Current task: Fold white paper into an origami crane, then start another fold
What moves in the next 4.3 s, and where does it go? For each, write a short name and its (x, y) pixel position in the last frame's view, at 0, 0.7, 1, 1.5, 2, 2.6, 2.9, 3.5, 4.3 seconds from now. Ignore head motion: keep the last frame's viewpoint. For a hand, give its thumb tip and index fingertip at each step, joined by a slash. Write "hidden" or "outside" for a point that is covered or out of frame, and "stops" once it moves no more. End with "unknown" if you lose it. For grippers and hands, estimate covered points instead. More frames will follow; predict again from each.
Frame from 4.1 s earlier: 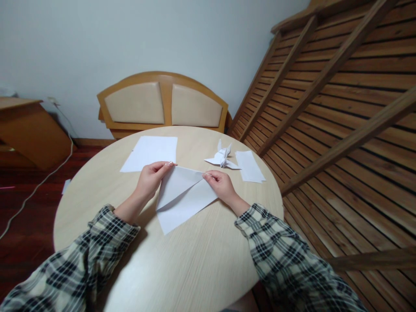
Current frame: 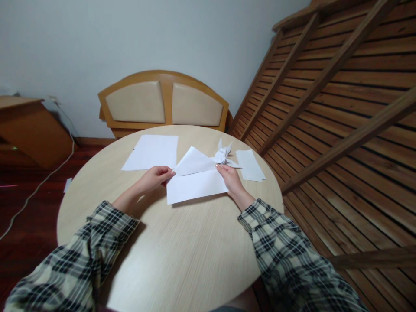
partly folded white paper sheet: (195, 178) (191, 185) (187, 192) (186, 191) (187, 192) (185, 196) (183, 198) (184, 196) (193, 181)
left hand: (177, 174)/(172, 181) (177, 176)/(171, 183) (184, 175)/(183, 178) (180, 171)/(179, 177) (177, 169)/(173, 179) (177, 168)/(173, 175) (178, 170)/(175, 176) (173, 163)/(172, 174) (178, 170)/(178, 177)
right hand: (215, 165)/(214, 168) (210, 168)/(209, 174) (204, 172)/(205, 178) (205, 172)/(206, 178) (205, 172)/(206, 178) (203, 175)/(204, 181) (202, 176)/(204, 184) (203, 174)/(204, 181) (212, 167)/(211, 172)

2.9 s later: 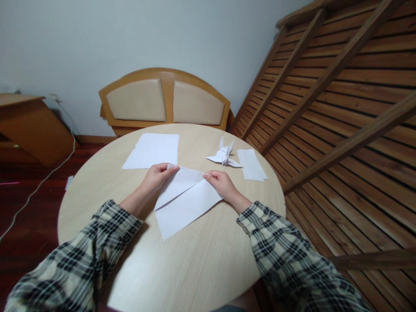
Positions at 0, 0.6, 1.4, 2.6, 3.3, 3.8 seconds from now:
partly folded white paper sheet: (184, 198) (185, 195) (194, 180) (198, 171) (191, 185) (190, 186)
left hand: (179, 169)/(176, 175) (174, 162)/(173, 173) (179, 168)/(179, 176) (176, 165)/(168, 178) (180, 168)/(176, 173) (177, 166)/(176, 175)
right hand: (203, 176)/(205, 183) (204, 174)/(205, 180) (213, 166)/(212, 171) (220, 162)/(218, 164) (210, 168)/(210, 174) (210, 168)/(210, 175)

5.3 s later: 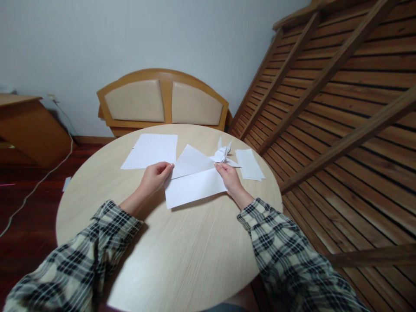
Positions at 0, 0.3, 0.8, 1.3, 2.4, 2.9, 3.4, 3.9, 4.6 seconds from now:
partly folded white paper sheet: (193, 178) (194, 176) (190, 184) (192, 178) (197, 171) (193, 178) (191, 182) (187, 188) (184, 196)
right hand: (215, 164)/(213, 168) (215, 164)/(213, 168) (210, 167)/(210, 172) (213, 165)/(211, 169) (218, 162)/(216, 164) (214, 165)/(211, 168) (210, 167)/(210, 172) (207, 170)/(207, 176) (203, 174)/(204, 180)

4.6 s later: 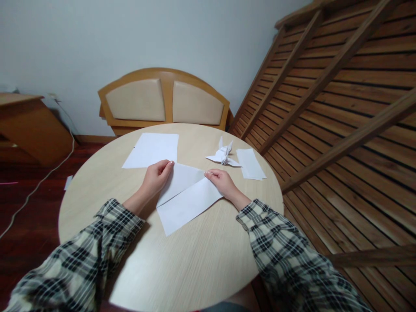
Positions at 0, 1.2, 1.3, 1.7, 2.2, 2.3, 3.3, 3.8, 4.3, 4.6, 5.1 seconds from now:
partly folded white paper sheet: (185, 195) (190, 182) (190, 182) (191, 193) (192, 191) (194, 186) (197, 180) (199, 172) (187, 175) (192, 172) (198, 194)
left hand: (173, 164)/(169, 174) (181, 171)/(174, 179) (181, 172)/(174, 179) (185, 179)/(180, 185) (185, 177)/(183, 182) (181, 172)/(178, 180) (177, 167)/(169, 176) (177, 172)/(176, 170) unknown
right hand: (204, 174)/(205, 180) (211, 167)/(210, 174) (211, 167)/(210, 175) (207, 170)/(206, 178) (208, 171)/(208, 177) (211, 168)/(210, 174) (216, 164)/(215, 170) (219, 162)/(216, 165) (204, 172)/(205, 176) (206, 171)/(207, 175) (210, 180)/(211, 181)

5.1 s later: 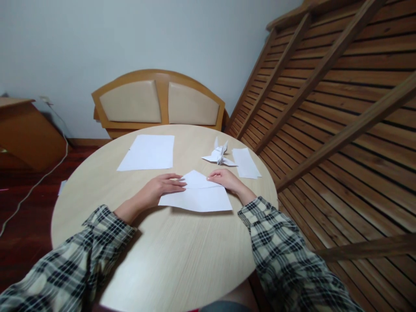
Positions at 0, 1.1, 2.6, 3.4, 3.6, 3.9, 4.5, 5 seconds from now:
partly folded white paper sheet: (195, 194) (192, 198) (193, 185) stops
left hand: (177, 195)/(187, 192) (172, 203)/(184, 199) (177, 190)/(170, 194) (177, 188)/(169, 192) (176, 187)/(172, 181) (184, 200)/(193, 190) (192, 207)/(196, 196) (195, 209)/(197, 197)
right hand: (207, 180)/(207, 181) (216, 216)/(206, 198) (212, 188)/(216, 193) (213, 188)/(215, 191) (212, 188)/(214, 191) (212, 189)/(214, 191) (212, 188)/(216, 192) (213, 187)/(213, 173)

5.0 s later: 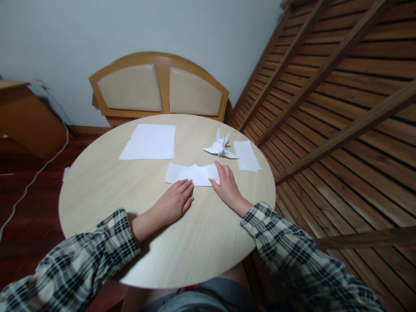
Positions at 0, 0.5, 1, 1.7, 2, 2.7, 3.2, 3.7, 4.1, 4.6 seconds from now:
partly folded white paper sheet: (192, 175) (192, 175) (192, 175) (191, 175) (191, 175) (191, 175) (192, 176) (195, 176) (196, 172) (195, 163)
left hand: (193, 198)/(196, 187) (192, 198)/(194, 185) (190, 198)/(188, 184) (176, 198)/(166, 181) (193, 204)/(196, 188) (194, 204)/(196, 187) (196, 202)/(197, 187) (176, 181)/(169, 171) (174, 169)/(173, 170) (173, 148)/(171, 146)
right hand: (212, 178)/(212, 165) (193, 199)/(193, 183) (192, 200)/(193, 183) (192, 200)/(193, 183) (193, 199)/(193, 183) (207, 202)/(213, 185) (194, 200)/(196, 185) (196, 201)/(197, 187) (195, 181)/(194, 164) (186, 161)/(186, 154)

